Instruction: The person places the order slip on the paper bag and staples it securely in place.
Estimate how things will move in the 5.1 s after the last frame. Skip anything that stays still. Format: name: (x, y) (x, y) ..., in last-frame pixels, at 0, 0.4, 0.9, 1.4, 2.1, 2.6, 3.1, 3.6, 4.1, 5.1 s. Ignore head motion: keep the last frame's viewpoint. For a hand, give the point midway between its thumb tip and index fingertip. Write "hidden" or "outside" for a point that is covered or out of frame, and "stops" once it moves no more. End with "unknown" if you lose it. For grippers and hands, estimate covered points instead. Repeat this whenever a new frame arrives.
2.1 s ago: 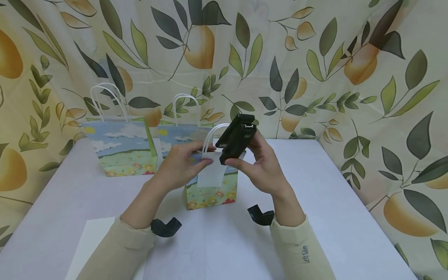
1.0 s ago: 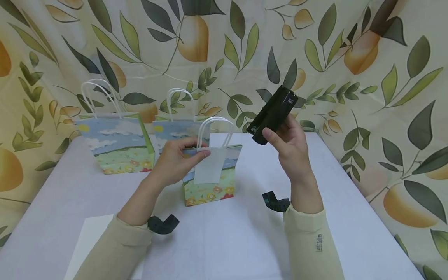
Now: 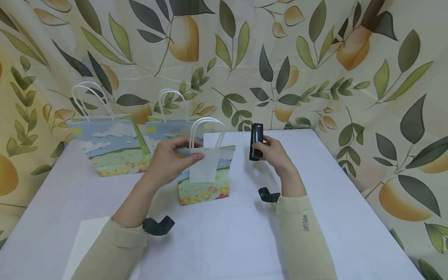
black stapler: (256, 142) (260, 147) (259, 150) (262, 154) (261, 158) (261, 165) stops
landscape-print paper bag with stapled slip: (204, 176) (204, 177) (204, 176) (204, 176) (204, 175) (204, 175) (205, 175) (216, 167) (233, 159) (237, 147)
left hand: (211, 151) (209, 147) (202, 154) (196, 168) (184, 171) (184, 176) (190, 185) (203, 178) (220, 165) (229, 151)
right hand: (265, 140) (268, 145) (269, 148) (272, 151) (273, 153) (250, 154) (235, 167) (245, 160) (260, 152) (261, 141)

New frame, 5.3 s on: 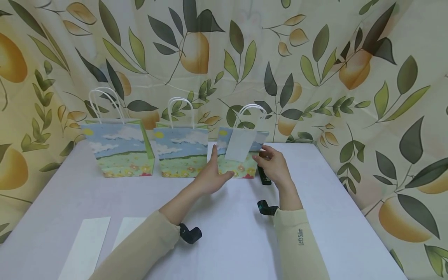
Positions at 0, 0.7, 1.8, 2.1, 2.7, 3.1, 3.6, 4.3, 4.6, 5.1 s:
landscape-print paper bag: (181, 152) (181, 152) (181, 152) (181, 152) (177, 154) (180, 159) (183, 176) (196, 190) (196, 189) (189, 185)
left hand: (232, 157) (232, 163) (178, 160) (165, 154) (170, 153) (171, 158) (176, 170) (193, 176) stops
right hand: (264, 151) (270, 149) (233, 157) (221, 157) (214, 157) (218, 159) (229, 173) (238, 180) (238, 180) (254, 173)

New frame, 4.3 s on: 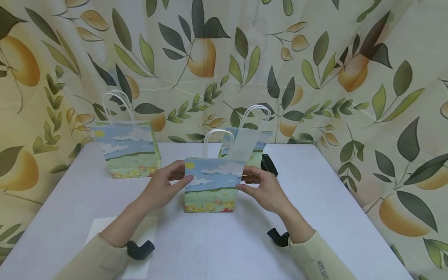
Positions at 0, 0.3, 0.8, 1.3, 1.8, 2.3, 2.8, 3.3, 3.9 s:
right hand: (244, 179) (245, 179) (259, 172) (279, 159) (279, 166) (278, 168) (278, 171) (281, 170) (286, 167)

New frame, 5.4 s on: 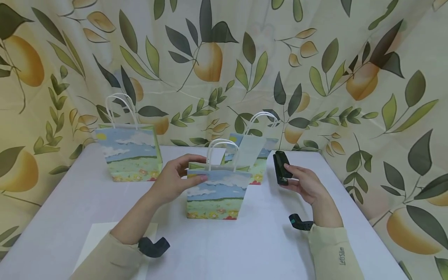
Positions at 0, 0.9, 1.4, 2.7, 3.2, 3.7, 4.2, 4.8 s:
white paper order slip: (141, 255) (141, 255) (141, 255) (141, 253) (155, 241) (178, 211) (198, 197) (205, 194)
left hand: (215, 169) (198, 173) (174, 193) (149, 228) (155, 219) (171, 199) (189, 185) (198, 167)

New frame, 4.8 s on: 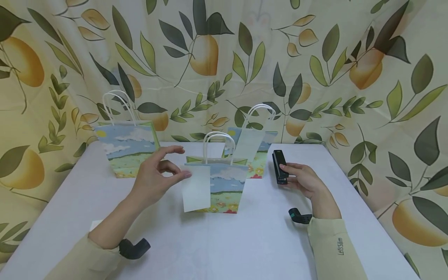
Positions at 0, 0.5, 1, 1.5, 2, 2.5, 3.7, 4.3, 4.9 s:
black stapler: (280, 167) (280, 165) (285, 158) (291, 151) (287, 147) (281, 145) (236, 147) (223, 147) (219, 150)
white paper order slip: (197, 188) (199, 185) (206, 180) (212, 178) (216, 179) (216, 178) (215, 181) stops
left hand: (196, 163) (202, 163) (209, 167) (213, 166) (218, 168) stops
right hand: (290, 164) (290, 162) (296, 157) (300, 152) (295, 148) (289, 145) (237, 150) (229, 146) (224, 151)

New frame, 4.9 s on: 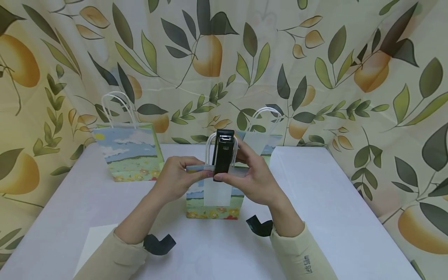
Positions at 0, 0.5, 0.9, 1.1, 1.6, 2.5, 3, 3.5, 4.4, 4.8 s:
black stapler: (224, 154) (224, 154) (224, 154) (224, 153) (224, 153) (226, 156) (235, 153) (259, 142) (295, 128) (295, 132)
right hand: (229, 156) (227, 163) (226, 163) (226, 163) (226, 163) (228, 163) (238, 156) (259, 144) (298, 128) (300, 128)

